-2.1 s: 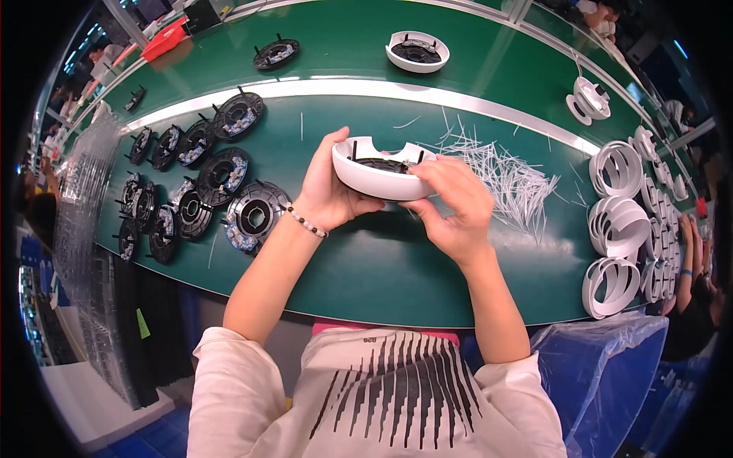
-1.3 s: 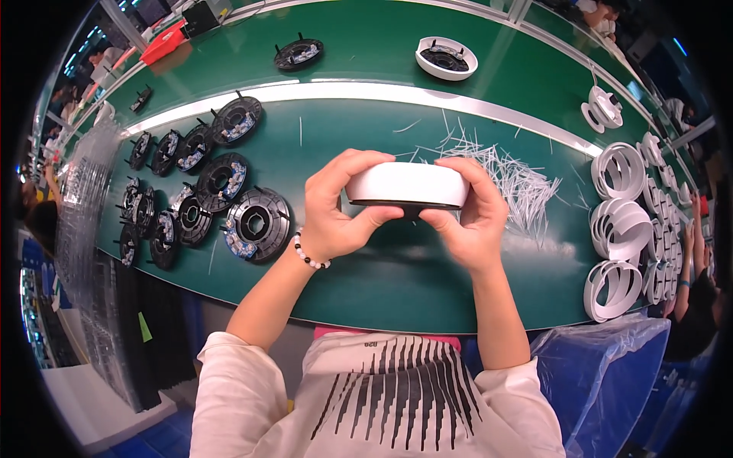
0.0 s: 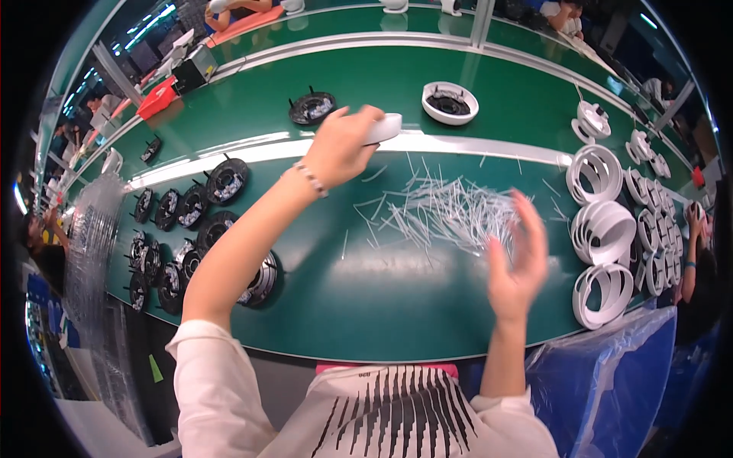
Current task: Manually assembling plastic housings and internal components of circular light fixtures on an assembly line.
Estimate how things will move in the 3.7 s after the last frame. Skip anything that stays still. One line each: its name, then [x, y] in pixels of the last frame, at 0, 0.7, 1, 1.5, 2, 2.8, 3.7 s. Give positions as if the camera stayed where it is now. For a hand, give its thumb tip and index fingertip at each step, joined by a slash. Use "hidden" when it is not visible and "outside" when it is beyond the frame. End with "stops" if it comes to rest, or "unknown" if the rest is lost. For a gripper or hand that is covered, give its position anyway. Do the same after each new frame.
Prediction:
white plastic housing ring: [380, 127] [417, 97] stops
black disc with circuit board: [376, 140] [417, 97] stops
white plastic housing ring: [610, 292] [610, 294] [610, 298] [626, 301] [445, 305] [420, 229] [372, 236]
black disc with circuit board: [312, 108] [312, 108] [348, 98] [331, 97] [352, 215] [374, 236] [363, 242]
left hand: [374, 143]/[382, 118] [337, 87]/[323, 72] [340, 100]/[325, 86] [314, 98]/[308, 90] [346, 195]/[338, 158] [378, 244]/[364, 199] [341, 205]/[386, 204]
right hand: [493, 239]/[518, 202] [591, 288]/[595, 288] [589, 294]/[595, 296] [612, 300]/[615, 291] [408, 320]/[429, 334] [399, 253]/[469, 192] [353, 284]/[407, 190]

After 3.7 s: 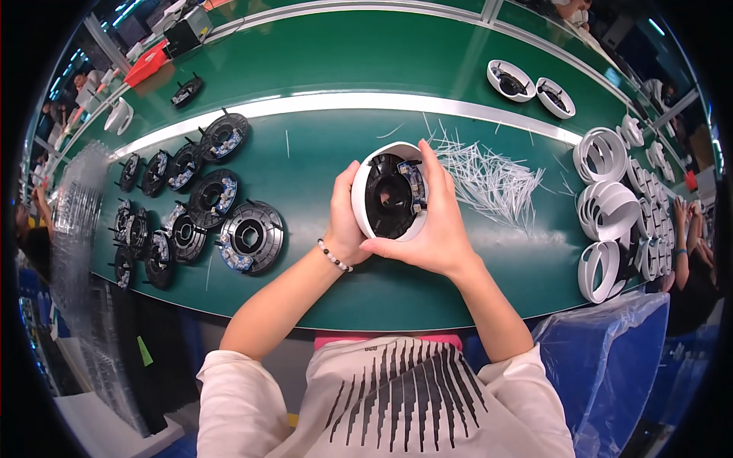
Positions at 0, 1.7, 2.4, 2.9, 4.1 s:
white plastic housing ring: [392, 192] [471, 202] [463, 70] [533, 82] [533, 82]
black disc with circuit board: [392, 195] [465, 197] [467, 68] [533, 82] [533, 82]
white plastic housing ring: [602, 269] [602, 269] [597, 265] [545, 278] [474, 180]
black disc with circuit board: [251, 237] [251, 237] [251, 237] [251, 237] [359, 142]
left hand: [356, 160]/[404, 160] [431, 149]/[456, 172] [402, 46]/[404, 57] [302, 75]/[309, 60] [329, 153]/[324, 133]
right hand: [369, 245]/[430, 144] [483, 230]/[499, 197] [584, 272]/[588, 269] [532, 316]/[536, 319] [472, 207]/[488, 150]

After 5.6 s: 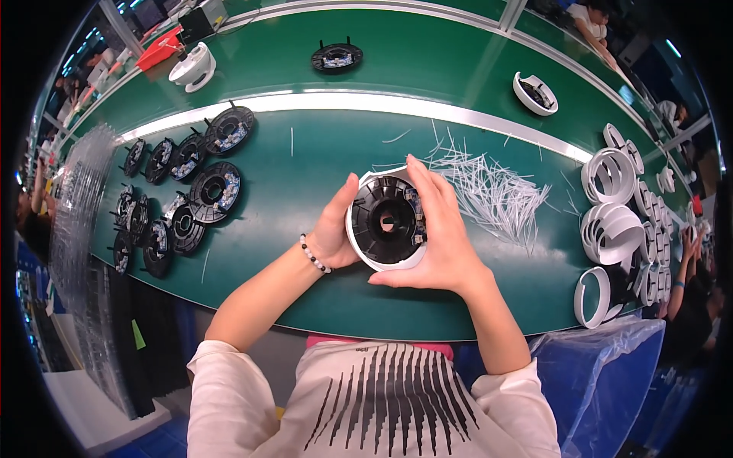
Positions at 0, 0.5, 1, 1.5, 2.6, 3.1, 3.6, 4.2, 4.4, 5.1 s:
white plastic housing ring: [387, 219] [382, 204] [385, 201] [399, 188] [547, 99] stops
black disc with circuit board: [387, 219] [382, 205] [383, 196] [400, 215] [547, 99] stops
white plastic housing ring: [592, 298] [592, 298] [592, 298] [592, 298] [594, 295] [564, 265] [392, 266] [413, 287] [403, 287] [372, 204]
black disc with circuit board: [337, 57] [337, 57] [337, 57] [337, 57] [337, 57] [439, 50] [325, 156] [321, 172] [317, 170] [348, 213]
left hand: [343, 166]/[406, 182] [349, 174]/[390, 166] [346, 154]/[396, 175] [382, 217]/[363, 165] [504, 73]/[497, 54] [429, 62]/[424, 51] [312, 154]/[307, 139] [321, 162]/[316, 147] [318, 165]/[310, 149] [309, 170]/[381, 177]
right hand: [380, 274]/[414, 162] [365, 250]/[423, 153] [403, 231]/[413, 205] [433, 217]/[443, 173] [581, 305]/[582, 303] [542, 309]/[546, 308] [388, 315]/[388, 308] [360, 283]/[374, 233] [393, 329]/[408, 231] [350, 260]/[421, 154]

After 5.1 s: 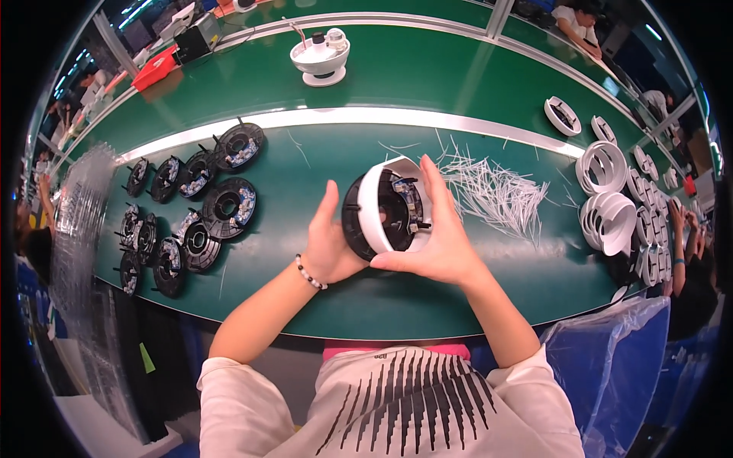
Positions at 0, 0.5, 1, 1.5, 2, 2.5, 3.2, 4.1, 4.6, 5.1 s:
white plastic housing ring: [395, 208] [389, 218] [381, 220] [376, 215] [373, 211] [381, 214] [498, 122] [560, 105] stops
black disc with circuit board: [381, 214] [378, 216] [375, 218] [374, 216] [373, 213] [381, 206] [502, 118] [560, 105] stops
white plastic housing ring: [619, 224] [619, 224] [619, 224] [619, 224] [619, 224] [619, 224] [619, 224] [635, 232] [506, 201] [442, 219]
left hand: [333, 179]/[399, 184] [342, 187]/[386, 187] [338, 191]/[384, 185] [321, 184]/[391, 182] [331, 190]/[371, 181] [345, 182]/[387, 204] [451, 96]/[462, 113] [468, 97]/[467, 84] [470, 274]/[474, 246] [423, 260]/[425, 251]
right hand: [376, 263]/[433, 160] [387, 277]/[412, 166] [378, 279]/[405, 170] [363, 270]/[411, 169] [349, 252]/[408, 171] [407, 232]/[403, 201] [574, 198]/[597, 184] [620, 227]/[617, 233] [491, 259]/[485, 247] [421, 306]/[475, 152]

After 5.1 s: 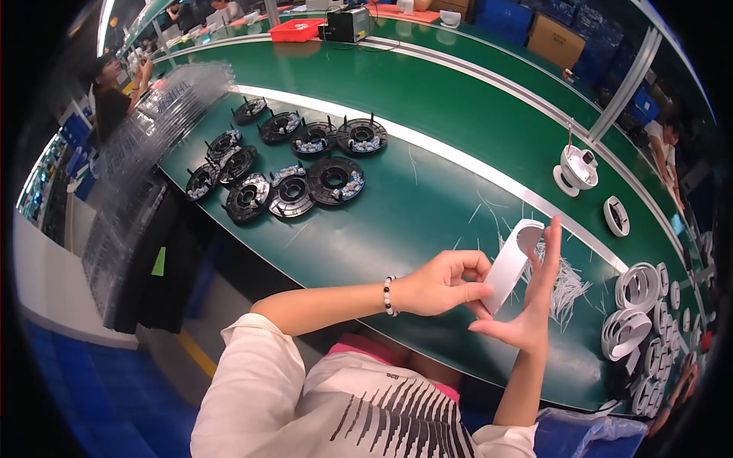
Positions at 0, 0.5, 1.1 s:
white plastic housing ring: [512, 267] [490, 265] [507, 273]
left hand: [488, 290]/[491, 285] [466, 269]/[473, 266] [335, 173]/[330, 148]
right hand: [470, 326]/[555, 226] [466, 316]/[525, 219] [481, 324]/[549, 234]

